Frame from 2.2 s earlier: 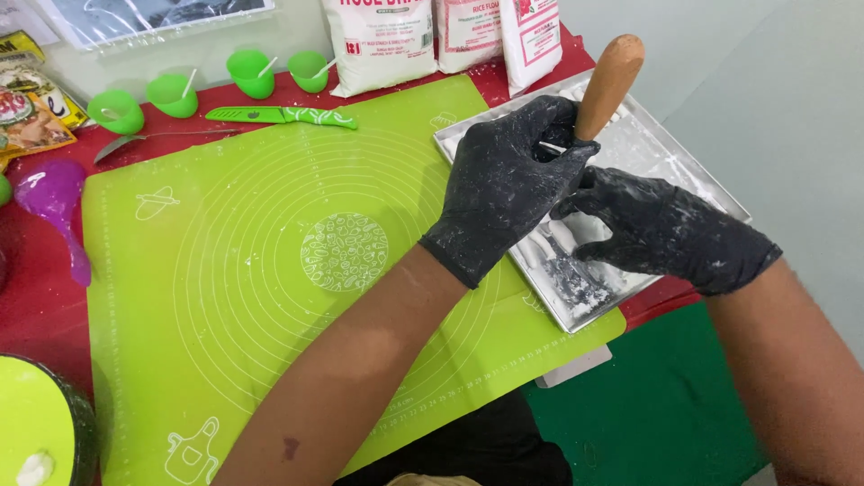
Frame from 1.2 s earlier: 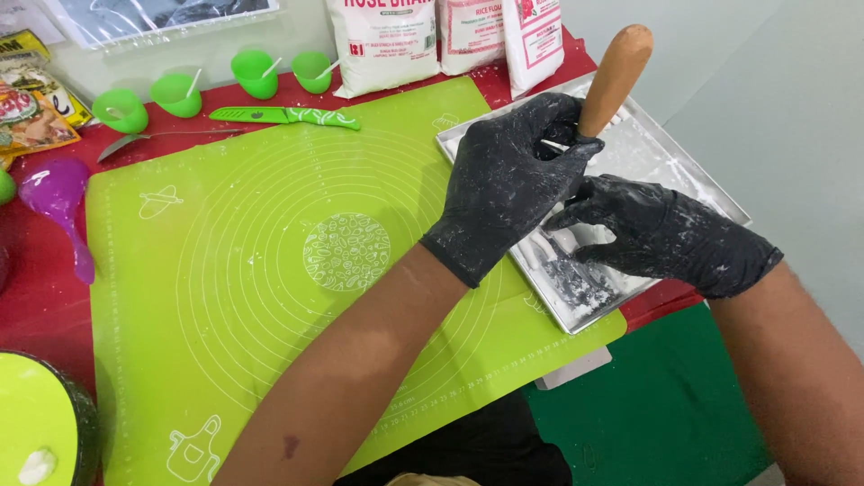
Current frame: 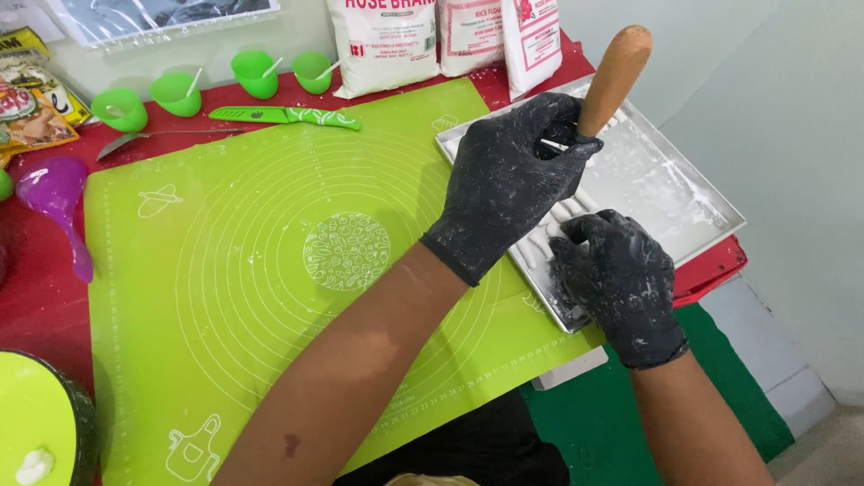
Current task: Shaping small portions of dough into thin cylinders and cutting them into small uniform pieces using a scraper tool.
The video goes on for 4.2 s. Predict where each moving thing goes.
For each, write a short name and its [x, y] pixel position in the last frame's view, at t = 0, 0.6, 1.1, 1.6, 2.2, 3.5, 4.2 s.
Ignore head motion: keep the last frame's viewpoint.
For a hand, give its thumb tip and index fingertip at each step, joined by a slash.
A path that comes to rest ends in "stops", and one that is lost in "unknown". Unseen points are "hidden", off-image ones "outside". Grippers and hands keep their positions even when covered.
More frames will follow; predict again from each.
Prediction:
wooden-handled metal scraper: [586, 135] [583, 134] [585, 134] [585, 134] [585, 132] [577, 129] [549, 95]
left hand: [590, 148]/[591, 120] [588, 148]/[588, 117] [589, 147]/[590, 120] [589, 146]/[589, 117] [591, 146]/[590, 118] [582, 145]/[582, 112] [556, 109]/[547, 90]
right hand: [563, 238]/[569, 230] [573, 253]/[576, 246] [559, 243]/[562, 219] [554, 229]/[555, 223] [579, 255]/[577, 237] [594, 243]/[579, 229] [589, 248]/[578, 233]

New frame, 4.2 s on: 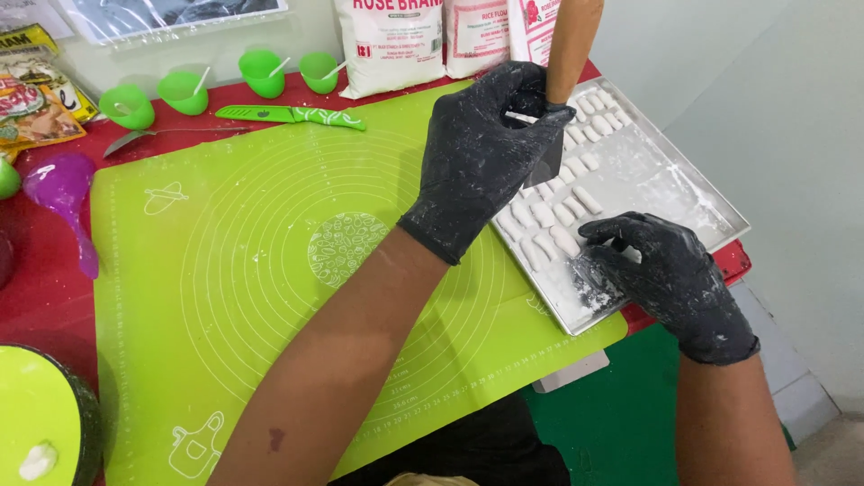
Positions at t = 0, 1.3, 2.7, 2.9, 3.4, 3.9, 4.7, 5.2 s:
wooden-handled metal scraper: [558, 97] [561, 99] [555, 40] [505, 44] [271, 206] [217, 177] [202, 179] [202, 179]
small white dough piece: [564, 240] [564, 240] [574, 255] [600, 241] [391, 294] [303, 195] hidden hidden
left hand: [564, 112]/[555, 92] [569, 116]/[561, 96] [568, 35]/[551, 12] [526, 37]/[505, 14] [278, 205]/[281, 178] [229, 180]/[236, 169] [211, 194]/[238, 148] [132, 212]/[149, 161]
right hand: [594, 251]/[583, 236] [577, 256]/[564, 233] [595, 272]/[575, 257] [601, 255]/[588, 237] [388, 313]/[382, 281] [294, 200]/[284, 183] [272, 234]/[246, 203] [248, 303]/[214, 265]

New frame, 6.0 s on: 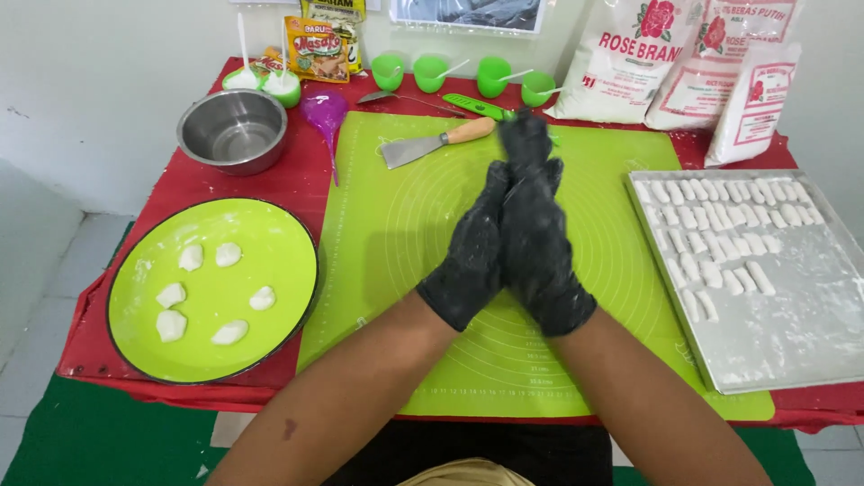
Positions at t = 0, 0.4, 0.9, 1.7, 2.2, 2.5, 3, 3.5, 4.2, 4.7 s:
small white dough piece: hidden hidden [532, 182] [521, 197] [500, 197] [507, 181] [503, 168] [509, 160] hidden hidden
left hand: [500, 173]/[525, 150] [432, 139]/[438, 110] [469, 124]/[493, 104] [519, 152]/[510, 113] [493, 145]/[521, 146] [463, 169]/[488, 153] [504, 189]/[512, 170] [516, 161]/[519, 156] [497, 146]/[505, 132] [418, 127]/[448, 107]
right hand: [513, 176]/[528, 130] [435, 228]/[435, 189] [532, 181]/[526, 162] [492, 204]/[495, 184] [498, 190]/[483, 185] [514, 177]/[509, 174] [501, 202]/[505, 151] [305, 234]/[309, 193] [352, 146]/[339, 105] [450, 193]/[437, 157]

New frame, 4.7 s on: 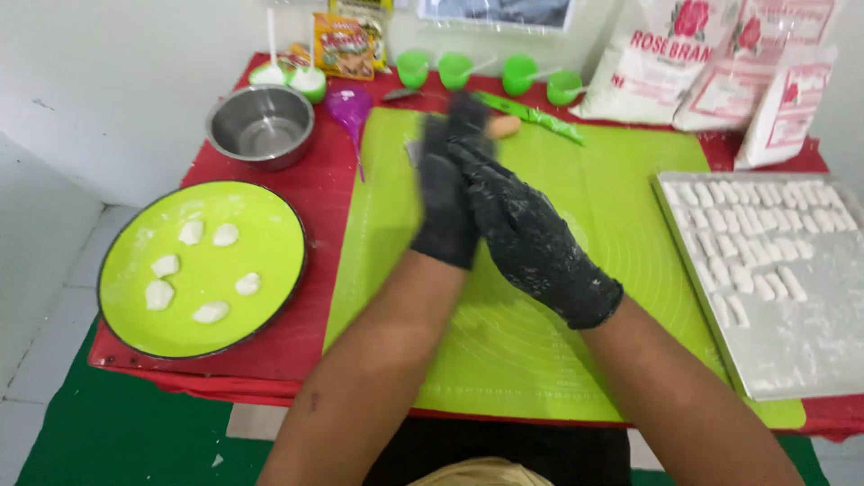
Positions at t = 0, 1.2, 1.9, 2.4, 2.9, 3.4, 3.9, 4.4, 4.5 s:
small white dough piece: hidden [527, 201] hidden hidden hidden [507, 215] hidden hidden hidden
left hand: [441, 125]/[473, 106] [464, 108]/[500, 99] [540, 170]/[544, 160] [442, 91]/[516, 82] [488, 148]/[505, 115] [433, 102]/[454, 76] [434, 98]/[467, 82] [450, 105]/[488, 100] [447, 102]/[489, 94]
right hand: [479, 192]/[467, 155] [520, 220]/[509, 184] [528, 179]/[533, 154] [545, 167]/[529, 146] [511, 174]/[516, 126] [497, 220]/[495, 205] [491, 253]/[478, 247] [489, 243]/[484, 197] [475, 276]/[474, 218]

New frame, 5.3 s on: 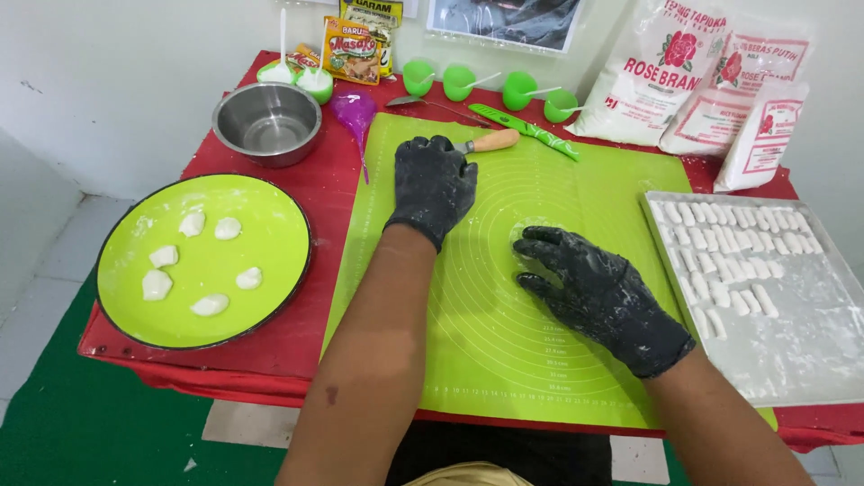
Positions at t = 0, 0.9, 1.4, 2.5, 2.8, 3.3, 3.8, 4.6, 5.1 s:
small white dough piece: hidden hidden hidden [510, 234] [523, 256] [548, 297] [533, 261] [554, 260] [524, 293]
left hand: [474, 169]/[459, 166] [530, 150]/[536, 144] [512, 176]/[531, 167] [417, 97]/[438, 78] [433, 108]/[441, 94] [449, 112]/[474, 101] stops
right hand: [524, 277]/[519, 245] [497, 250]/[502, 200] [576, 343]/[532, 310] [482, 166]/[464, 126] [495, 295]/[496, 231] [547, 316]/[546, 275] [533, 271]/[538, 229] [544, 277]/[543, 243] [546, 303]/[522, 283]

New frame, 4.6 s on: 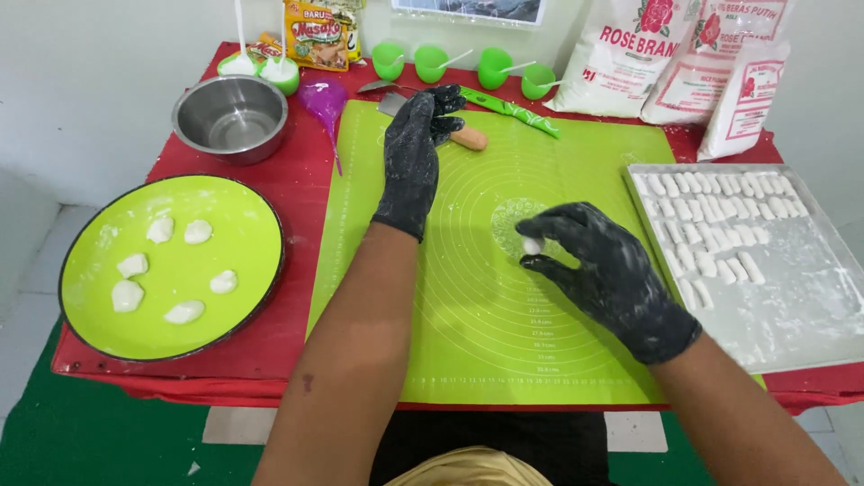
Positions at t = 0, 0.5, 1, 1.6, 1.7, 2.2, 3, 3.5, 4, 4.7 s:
small white dough piece: [532, 244] [505, 280] [506, 271] [517, 237] [497, 239] hidden hidden [520, 276] hidden hidden
left hand: [424, 102]/[450, 91] [422, 99]/[449, 88] [422, 100]/[450, 88] [420, 98]/[450, 88] [420, 99]/[448, 89] [415, 96]/[438, 86] [372, 87]/[397, 67] [382, 88]/[408, 70] [368, 81]/[392, 60] [376, 83]/[402, 63]
right hand: [525, 263]/[521, 228] [528, 288]/[503, 270] [529, 259]/[506, 239] [520, 249]/[507, 226] [516, 254]/[503, 221] [446, 250]/[459, 192] [480, 299]/[467, 238] [520, 301]/[519, 231] [426, 163]/[405, 119] [501, 316]/[486, 254]

